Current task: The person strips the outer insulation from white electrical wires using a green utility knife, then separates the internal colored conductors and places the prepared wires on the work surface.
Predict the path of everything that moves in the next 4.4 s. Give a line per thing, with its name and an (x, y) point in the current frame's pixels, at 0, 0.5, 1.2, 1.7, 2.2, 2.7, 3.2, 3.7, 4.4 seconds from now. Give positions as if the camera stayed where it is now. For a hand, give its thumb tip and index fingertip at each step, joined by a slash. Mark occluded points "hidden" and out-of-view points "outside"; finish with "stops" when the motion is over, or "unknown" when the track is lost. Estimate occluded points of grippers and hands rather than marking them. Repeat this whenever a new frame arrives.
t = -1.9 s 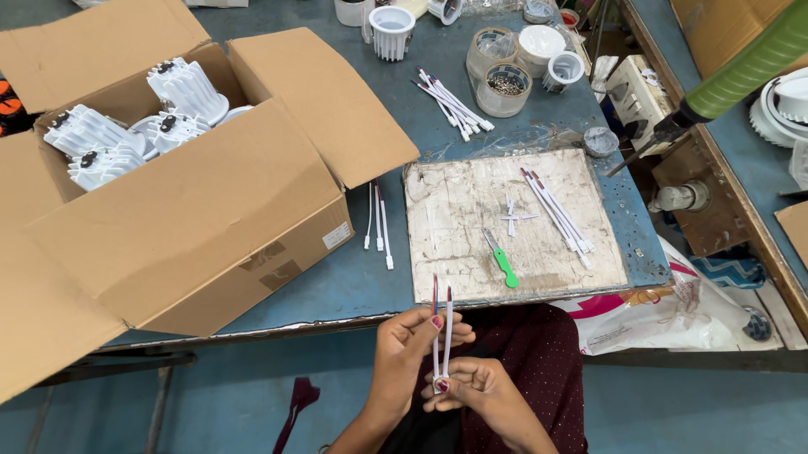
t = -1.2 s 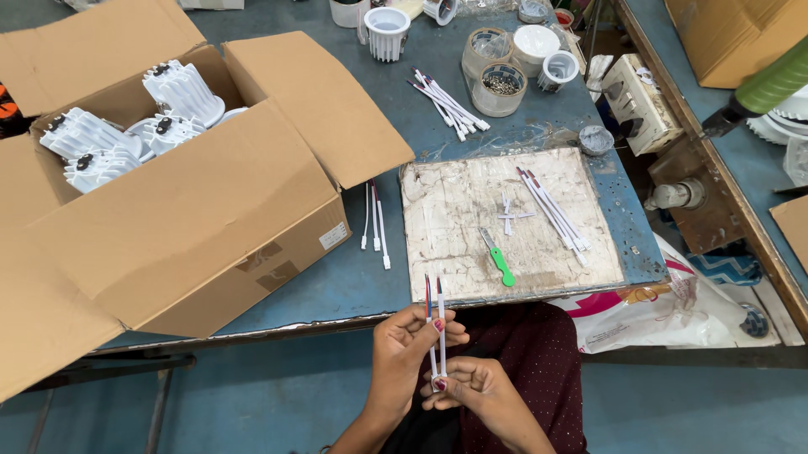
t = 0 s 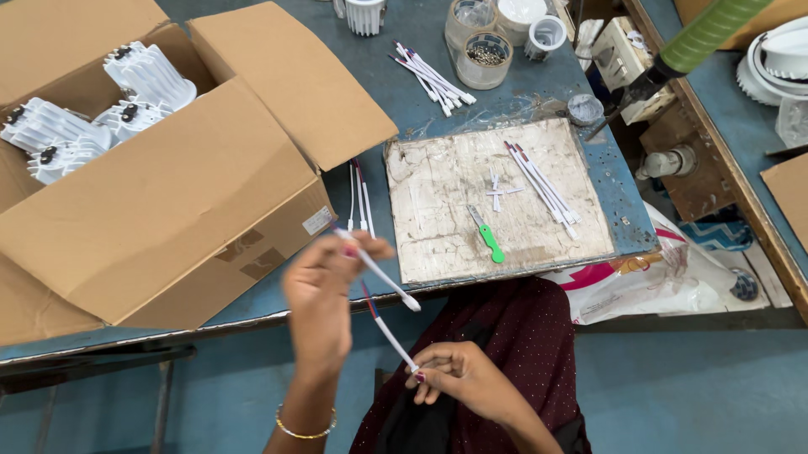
green utility knife: (487, 236) (487, 236) (478, 224) (440, 317) (429, 327) (418, 326) (415, 328) (414, 339) (403, 334)
white wire with long exposed conductors: (388, 332) (431, 194) (352, 189) stops
white wire with connector: (376, 269) (320, 286) (388, 274) (402, 296) (397, 306) (392, 306) (387, 311) (370, 325) (363, 314)
left hand: (353, 246)/(366, 238) (320, 259)/(330, 245) (383, 280)/(389, 281) (406, 298)/(405, 300) (397, 307)/(399, 309) (391, 308)/(394, 309) (391, 316)/(387, 315) (383, 329)/(373, 325) (371, 320)/(370, 305)
right hand: (426, 370)/(415, 371) (448, 246)/(445, 243) (477, 216)/(480, 213) (443, 309)/(446, 307) (433, 322)/(436, 320) (420, 321)/(422, 321) (417, 322)/(417, 321) (411, 329)/(413, 331) (403, 329)/(407, 328)

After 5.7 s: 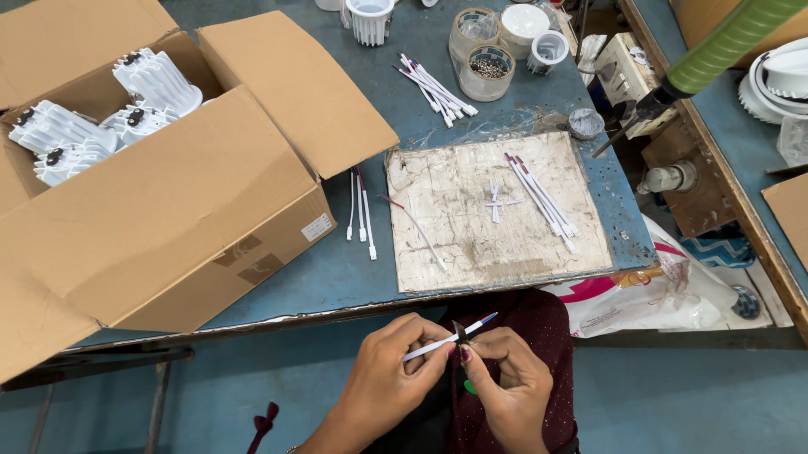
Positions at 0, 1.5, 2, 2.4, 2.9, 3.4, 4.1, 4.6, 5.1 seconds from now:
green utility knife: (466, 358) (467, 364) (455, 328) (475, 238) stops
white wire with connector: (439, 344) (440, 348) (422, 316) (412, 284) (453, 318) (459, 338) (438, 319) (441, 334) (442, 340)
left hand: (449, 351)/(445, 339) (449, 352)/(447, 350) (425, 320)/(427, 319) (409, 291)/(418, 296) (446, 321)/(458, 316) (454, 335)/(442, 323) (433, 328)/(439, 325) (433, 341)/(446, 332) (437, 341)/(422, 334)
right hand: (465, 355)/(469, 353) (470, 353)/(471, 355) (458, 315)/(458, 314) (482, 224)/(484, 216) (450, 322)/(469, 284) (463, 336)/(469, 319) (473, 313)/(488, 294) (440, 339)/(452, 304) (448, 338)/(451, 322)

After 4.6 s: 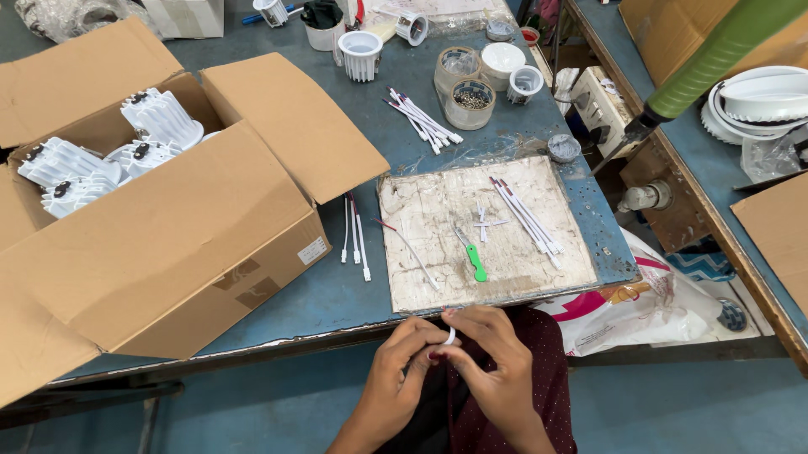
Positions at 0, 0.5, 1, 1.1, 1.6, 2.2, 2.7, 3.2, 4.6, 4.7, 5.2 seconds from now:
white wire with connector: (441, 344) (442, 351) (435, 347) (427, 347) (414, 353) (411, 365) (415, 366) (414, 361) (421, 366) (392, 370) (373, 320)
short white insulation piece: hidden hidden hidden hidden hidden hidden hidden hidden hidden (572, 217) (491, 219)
left hand: (433, 352)/(445, 342) (437, 353)/(422, 347) (435, 351)/(431, 341) (435, 345)/(435, 339) (426, 355)/(432, 343) (430, 370)/(435, 362) (431, 367)/(437, 361) (429, 365)/(432, 357) (417, 369)/(411, 372) (400, 364)/(395, 372) (387, 309)/(391, 304)
right hand: (440, 349)/(450, 315) (448, 348)/(449, 331) (445, 347)/(445, 331) (449, 347)/(447, 327) (454, 352)/(443, 338) (454, 369)/(444, 357) (447, 369)/(443, 363) (456, 364)/(447, 355) (518, 263)/(521, 260) (567, 217)/(570, 216) (497, 221)/(493, 210)

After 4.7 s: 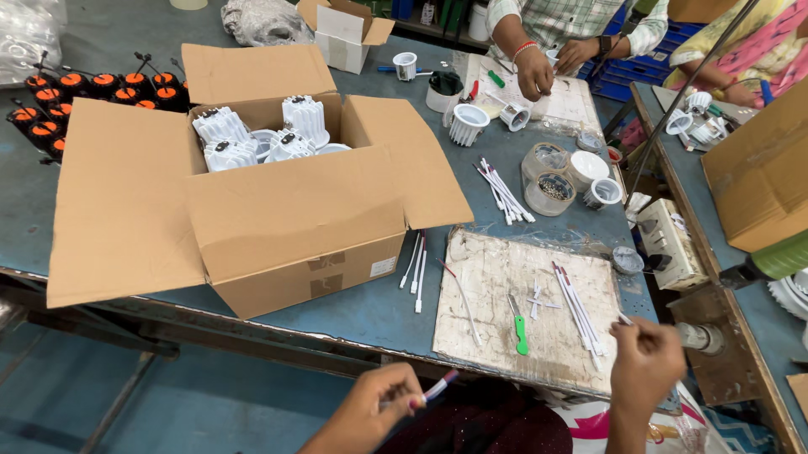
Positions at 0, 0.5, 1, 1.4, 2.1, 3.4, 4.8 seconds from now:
white wire with long exposed conductors: (465, 301) (465, 301) (465, 301) (465, 301) (465, 301) (465, 301) (594, 311)
white wire with connector: (415, 401) (410, 347) (450, 374) (459, 382) (458, 379) (432, 277) (430, 276)
short white insulation piece: (625, 319) (542, 296) hidden hidden hidden hidden hidden
left hand: (426, 398)/(417, 405) (427, 342)/(431, 339) (475, 373)/(473, 369) (473, 384)/(480, 381) (462, 380)/(465, 383) (366, 291)/(371, 281) unknown
right hand: (620, 318)/(623, 318) (548, 299)/(546, 288) (499, 373)/(499, 356) (493, 397)/(498, 376) (545, 372)/(534, 366) (436, 299)/(437, 299) (583, 332)/(590, 334)

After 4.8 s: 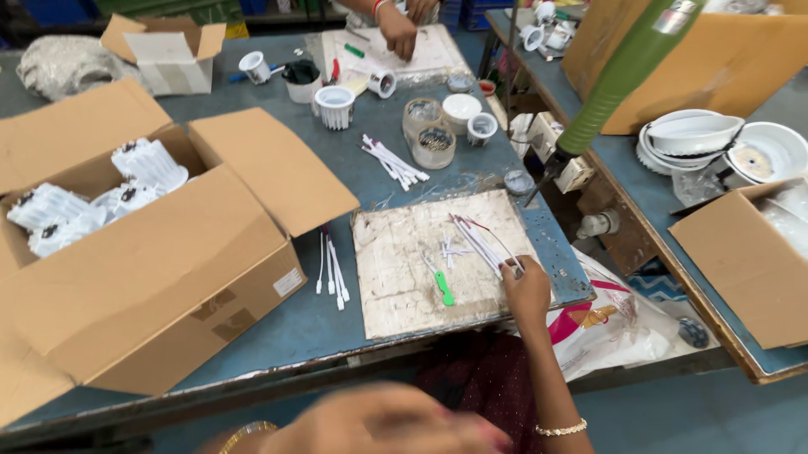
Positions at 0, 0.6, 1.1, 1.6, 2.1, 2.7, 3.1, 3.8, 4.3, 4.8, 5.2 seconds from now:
white wire with long exposed conductors: (496, 241) (476, 320) (470, 326) (460, 308) (463, 310) (467, 314) (463, 317) (467, 321) (468, 320) (469, 319) (460, 339)
white wire with connector: (485, 251) (435, 329) (448, 342) (439, 329) (449, 333) (454, 332) (452, 333) (455, 336) (458, 335) (460, 335) (448, 358)
right hand: (501, 262)/(508, 260) (461, 348)/(453, 350) (478, 363)/(466, 373) (476, 380)/(468, 377) (475, 388)/(464, 384) (474, 392)/(463, 389) (472, 396)/(461, 392) (467, 393)/(458, 399) (464, 393)/(457, 401) (467, 394)/(461, 402) (461, 408)/(456, 419)

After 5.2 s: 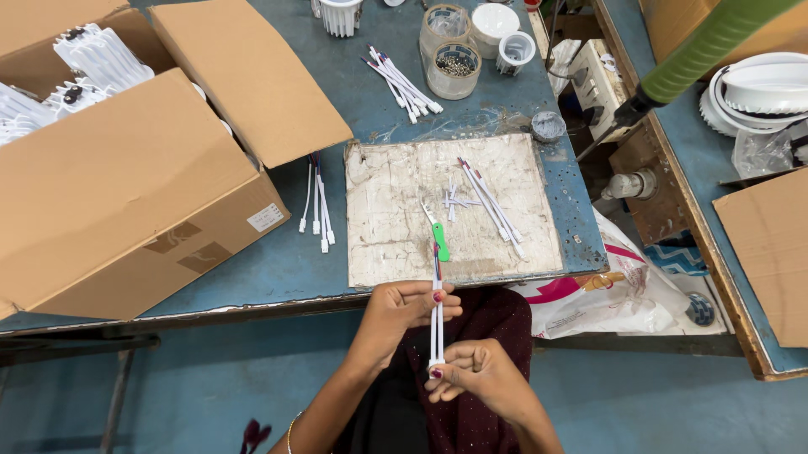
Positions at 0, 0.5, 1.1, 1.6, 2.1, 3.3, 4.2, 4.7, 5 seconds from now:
white wire with long exposed conductors: (441, 310) (438, 316) (438, 319) (436, 318) (435, 320) (433, 322) (416, 307) (415, 219) (415, 219)
white wire with connector: (434, 313) (432, 319) (432, 320) (430, 319) (429, 321) (426, 325) (408, 307) (320, 279) (342, 293)
left hand: (438, 294)/(449, 289) (433, 294)/(446, 288) (437, 300)/(448, 292) (430, 294)/(445, 295) (431, 295)/(446, 296) (424, 297)/(445, 308) (400, 281)/(422, 279) (322, 261)/(340, 254) (361, 279)/(371, 283)
right hand: (438, 367)/(432, 375) (434, 374)/(430, 382) (434, 375)/(428, 383) (432, 376)/(426, 385) (429, 376)/(424, 385) (426, 375)/(420, 384) (414, 354)/(406, 362) (433, 227)/(441, 228) (443, 227)/(452, 224)

